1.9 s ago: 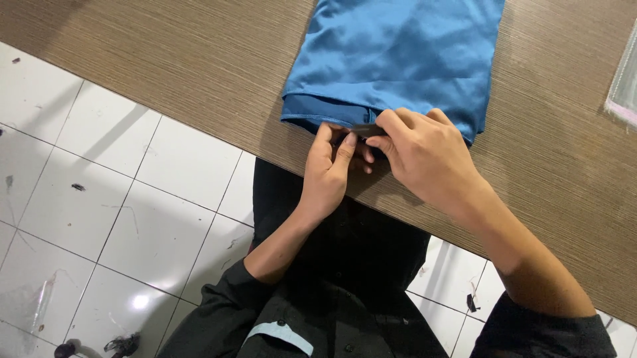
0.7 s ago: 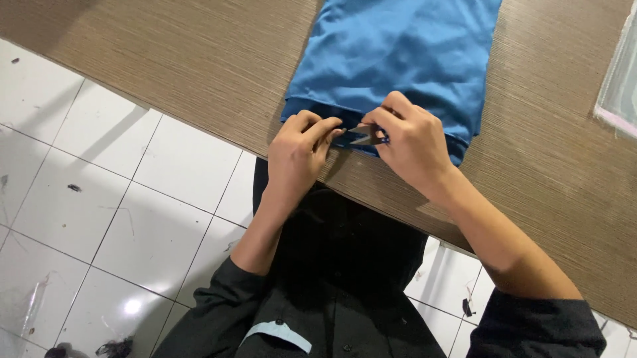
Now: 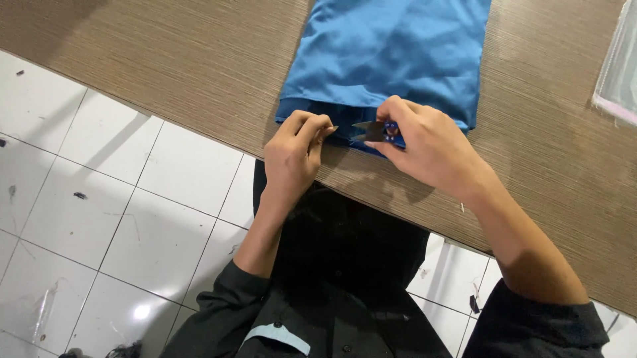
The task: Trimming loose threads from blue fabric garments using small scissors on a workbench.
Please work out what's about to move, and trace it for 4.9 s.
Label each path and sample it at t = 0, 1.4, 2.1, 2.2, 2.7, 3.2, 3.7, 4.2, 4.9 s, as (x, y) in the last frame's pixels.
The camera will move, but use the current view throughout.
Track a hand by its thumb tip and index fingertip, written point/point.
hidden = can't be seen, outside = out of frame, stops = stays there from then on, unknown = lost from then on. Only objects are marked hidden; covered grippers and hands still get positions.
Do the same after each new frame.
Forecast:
blue satin garment: (386, 70) (388, 70) (391, 73) (392, 75) (397, 81) (397, 81) (398, 82) stops
blue-handled thread snips: (380, 132) (385, 97) (419, 125) (425, 119) (411, 135) (392, 141) (395, 134) (442, 109) (419, 139)
left hand: (332, 126)/(331, 129) (336, 174)/(333, 170) (371, 140)/(367, 137) (371, 137)/(368, 137) (373, 139)/(371, 137) (377, 146)/(368, 143) (376, 153)/(366, 152) (384, 160)/(384, 147) (385, 141)/(385, 139)
right hand: (377, 146)/(381, 119) (373, 108)/(390, 105) (410, 136)/(416, 125) (413, 129)/(417, 125) (405, 148)/(416, 126) (390, 146)/(413, 145) (391, 137)/(417, 142) (427, 119)/(452, 107) (419, 151)/(438, 143)

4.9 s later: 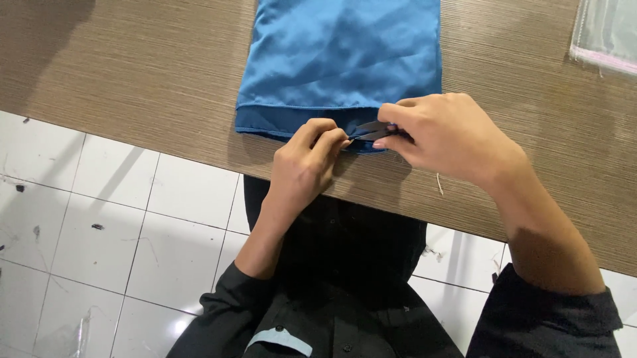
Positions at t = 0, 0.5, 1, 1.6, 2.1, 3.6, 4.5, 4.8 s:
blue satin garment: (343, 72) (345, 71) (347, 68) (350, 67) (354, 64) (340, 65) (337, 71) (337, 70)
blue-handled thread snips: (378, 129) (360, 137) (364, 138) (362, 135) (391, 125) (370, 132) (361, 135) (394, 104)
left hand: (342, 137)/(340, 135) (342, 138)/(338, 137) (339, 137)/(337, 138) (346, 144)/(342, 149) (346, 159)/(346, 155) (341, 129)/(343, 131) (342, 132)/(342, 134) (350, 144)/(347, 140)
right hand: (380, 141)/(398, 130) (363, 138)/(388, 137) (367, 144)/(387, 133) (374, 136)/(380, 132) (394, 136)/(401, 127) (381, 140)/(395, 135) (376, 138)/(381, 134) (396, 119)/(411, 112)

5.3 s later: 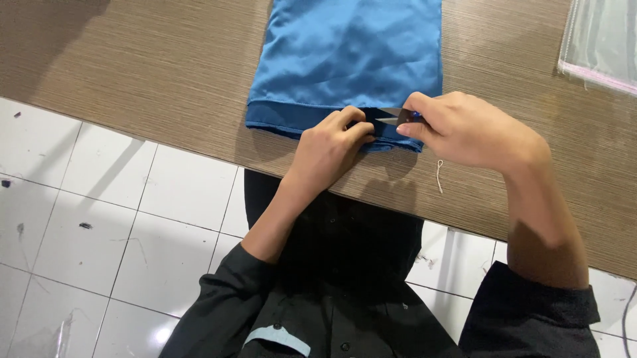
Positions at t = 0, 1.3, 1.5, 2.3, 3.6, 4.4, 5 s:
blue satin garment: (350, 72) (353, 72) (352, 70) (349, 69) (346, 68) (346, 64) (337, 65)
blue-handled thread snips: (404, 116) (378, 132) (379, 131) (432, 113) (424, 133) (354, 133) (347, 142)
left hand: (370, 135)/(368, 131) (368, 127)/(362, 130) (367, 128)/(362, 131) (305, 144)/(299, 149) (311, 130)/(312, 123) (314, 142)/(318, 141) (313, 146)/(316, 147)
right hand: (403, 128)/(420, 126) (390, 136)/(399, 135) (392, 137)/(398, 133) (424, 136)/(436, 123) (420, 143)/(435, 138) (360, 149)/(360, 121) (355, 150)/(366, 143)

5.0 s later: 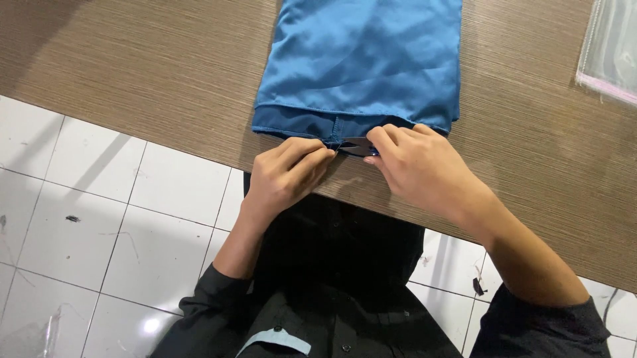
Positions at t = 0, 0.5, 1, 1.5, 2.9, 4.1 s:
blue satin garment: (363, 72) (363, 72) (363, 73) (365, 74) (378, 67) (363, 74)
blue-handled thread snips: (361, 148) (351, 148) (363, 130) (361, 138) (375, 123) (379, 141)
left hand: (329, 154)/(332, 155) (331, 160)/(334, 161) (332, 158)/(327, 151) (327, 140)/(324, 142) (346, 137)/(346, 136) (329, 126)/(342, 124)
right hand: (370, 157)/(382, 150) (363, 152)/(372, 151) (371, 144)/(376, 129) (367, 148)/(373, 135) (381, 137)/(388, 124) (375, 152)/(390, 140)

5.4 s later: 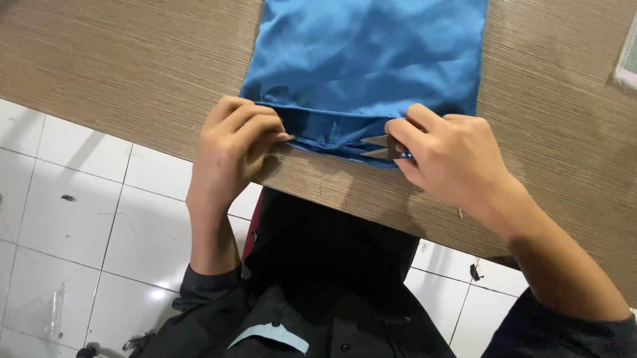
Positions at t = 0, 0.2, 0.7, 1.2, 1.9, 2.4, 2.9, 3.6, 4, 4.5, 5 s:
blue satin garment: (364, 78) (369, 67) (366, 68) (365, 69) (365, 69) (369, 64) (372, 65) (374, 66) (369, 64) (366, 60) (367, 54)
blue-handled thread snips: (390, 148) (388, 153) (367, 143) (343, 143) (340, 141) (431, 148) (458, 124) (458, 102) (448, 88) (354, 111) (349, 106)
left hand: (290, 127)/(281, 132) (297, 137)/(291, 127) (319, 141)/(315, 138) (312, 136)/(307, 136) (311, 136)/(310, 134) (315, 143)/(306, 135) (316, 149)/(291, 117) (300, 92)/(305, 84) (329, 102)/(319, 93) (325, 100)/(322, 101) (322, 105)/(324, 109)
right hand: (401, 150)/(401, 133) (400, 159)/(393, 138) (362, 157)/(374, 135) (348, 152)/(367, 142) (348, 149)/(359, 144) (420, 166)/(434, 143) (476, 135)/(462, 122) (439, 110)/(461, 92) (433, 105)/(457, 80) (363, 126)/(371, 111) (359, 122)/(365, 109)

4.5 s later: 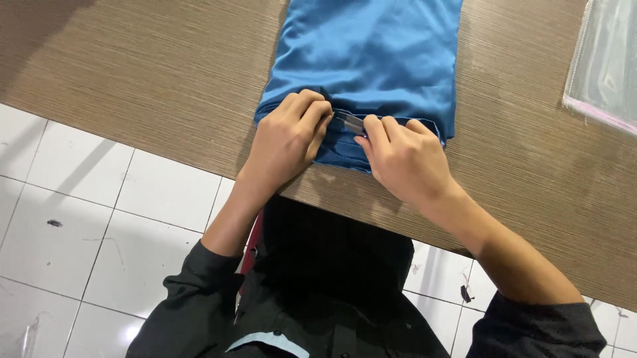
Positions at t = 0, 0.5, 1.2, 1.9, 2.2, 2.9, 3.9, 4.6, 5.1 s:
blue satin garment: (364, 82) (366, 76) (373, 86) (376, 81) (377, 84) (379, 89) stops
blue-handled thread snips: (354, 123) (350, 119) (455, 112) (449, 127) (454, 139) (441, 128) (434, 131) (448, 113) (415, 110)
left hand: (331, 113)/(327, 115) (329, 117)/(330, 120) (340, 117)/(340, 121) (416, 156)/(414, 155) (412, 151)/(408, 149) (368, 152)/(365, 132) (321, 126)/(310, 96) (291, 91)/(298, 58) (346, 92)/(341, 92)
right hand: (362, 136)/(369, 124) (358, 132)/(363, 122) (433, 137)/(447, 122) (441, 154)/(453, 130) (453, 166)/(460, 142) (433, 134)/(450, 131) (424, 129)/(426, 110) (429, 96)/(450, 99) (442, 89)/(421, 86)

